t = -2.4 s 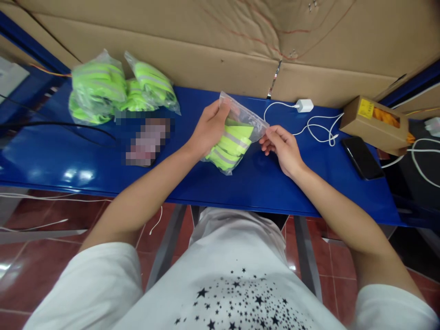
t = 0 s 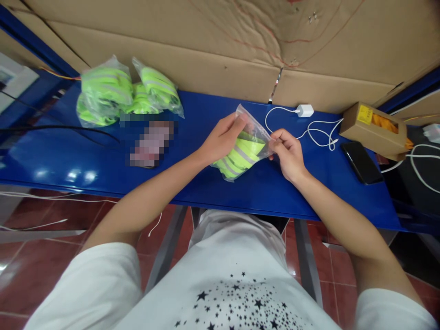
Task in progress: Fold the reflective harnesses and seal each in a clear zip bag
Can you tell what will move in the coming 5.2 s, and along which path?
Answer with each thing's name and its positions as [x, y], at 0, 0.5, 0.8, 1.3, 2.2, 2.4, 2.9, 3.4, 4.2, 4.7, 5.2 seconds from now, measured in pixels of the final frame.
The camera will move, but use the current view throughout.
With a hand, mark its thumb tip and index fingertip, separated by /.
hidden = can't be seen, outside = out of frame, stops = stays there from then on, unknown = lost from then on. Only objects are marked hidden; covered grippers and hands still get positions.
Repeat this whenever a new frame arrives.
neon reflective harness in clear zip bag: [243, 148] [244, 151] [244, 153] [245, 155] [246, 159] [246, 159] [246, 162] stops
left hand: [250, 112]/[249, 132] [261, 129]/[255, 133] [260, 134]/[256, 135] [262, 140]/[259, 137] [260, 144]/[256, 141] [260, 144]/[254, 143] [260, 146]/[251, 147] [259, 148]/[247, 148] [261, 131]/[255, 140] [258, 128]/[249, 141] [263, 137]/[254, 143]
right hand: [267, 138]/[269, 144] [267, 140]/[269, 145] [266, 141]/[269, 145] [264, 142]/[267, 146] [264, 144]/[267, 147] [262, 145]/[267, 147] [259, 146]/[265, 149] [259, 146]/[264, 149] [266, 142]/[266, 149] [265, 143]/[264, 149] [261, 146]/[262, 151]

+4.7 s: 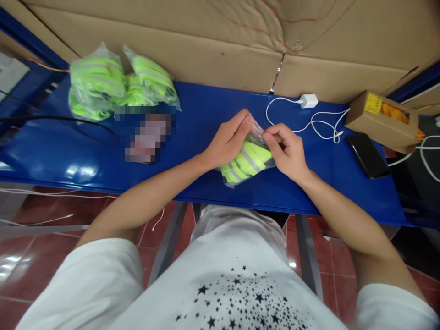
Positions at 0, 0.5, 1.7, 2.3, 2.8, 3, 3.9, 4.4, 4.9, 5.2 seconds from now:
neon reflective harness in clear zip bag: [247, 157] [246, 158] [229, 118] [235, 128] [193, 97] stops
folded neon reflective harness: [98, 77] [98, 77] [98, 77] [98, 77] [98, 77] [92, 75] [256, 126] [250, 120] [246, 120] [245, 122]
clear zip bag: [98, 75] [98, 75] [98, 75] [98, 75] [98, 75] [91, 73] [262, 125] [258, 123] [254, 121] [253, 126]
left hand: [257, 119]/[248, 133] [263, 129]/[253, 136] [219, 81]/[219, 92] [244, 112]/[238, 92] [181, 57]/[149, 21] [137, 38]/[113, 33] [255, 140]/[267, 131] [250, 144]/[265, 135] [264, 149]/[255, 146] [261, 150]/[256, 149]
right hand: [265, 136]/[265, 142] [261, 139]/[262, 145] [257, 139]/[260, 124] [252, 146]/[254, 129] [248, 159]/[243, 137] [247, 162]/[240, 143] [287, 115]/[278, 118] [276, 120]/[273, 126] [268, 129]/[267, 134] [262, 137]/[267, 137]

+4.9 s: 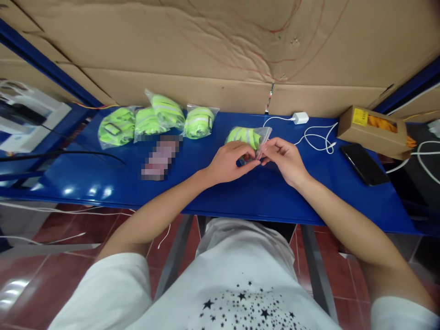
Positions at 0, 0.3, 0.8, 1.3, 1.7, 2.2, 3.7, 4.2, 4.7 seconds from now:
folded neon reflective harness: [244, 139] [244, 141] [251, 144] [257, 143] [257, 141] [243, 131] [259, 117] stops
clear zip bag: [250, 140] [250, 144] [254, 146] [255, 146] [252, 141] [245, 130] [319, 113] [316, 115] [315, 118]
neon reflective harness in clear zip bag: [166, 110] [166, 110] [166, 110] [166, 110] [166, 110] [166, 110] [166, 110] [163, 97] [158, 77]
left hand: [261, 163]/[253, 161] [258, 165]/[254, 164] [255, 153]/[247, 157] [249, 143]/[242, 150] [253, 147]/[248, 132] [229, 122]/[235, 127] [163, 89]/[142, 78] unknown
right hand: [262, 146]/[263, 150] [257, 153]/[263, 153] [259, 152]/[264, 154] [256, 149]/[264, 156] [262, 150]/[261, 155] [266, 137]/[268, 139] [344, 107]/[341, 109] [339, 107]/[342, 112] [332, 83]/[341, 69]

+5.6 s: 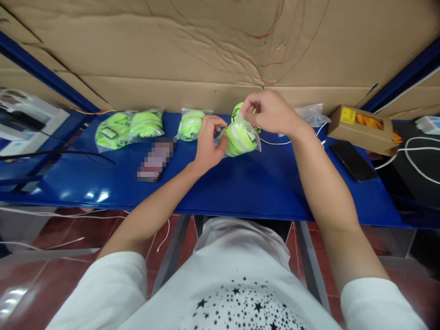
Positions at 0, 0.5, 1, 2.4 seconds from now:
neon reflective harness in clear zip bag: [241, 136] [237, 142] [236, 141] [206, 107]
left hand: [232, 134]/[226, 128] [244, 140]/[226, 150] [242, 139]/[231, 147] [174, 93]/[201, 104]
right hand: [245, 118]/[243, 119] [225, 128]/[223, 128] [222, 126]/[222, 125] [230, 98]/[236, 107]

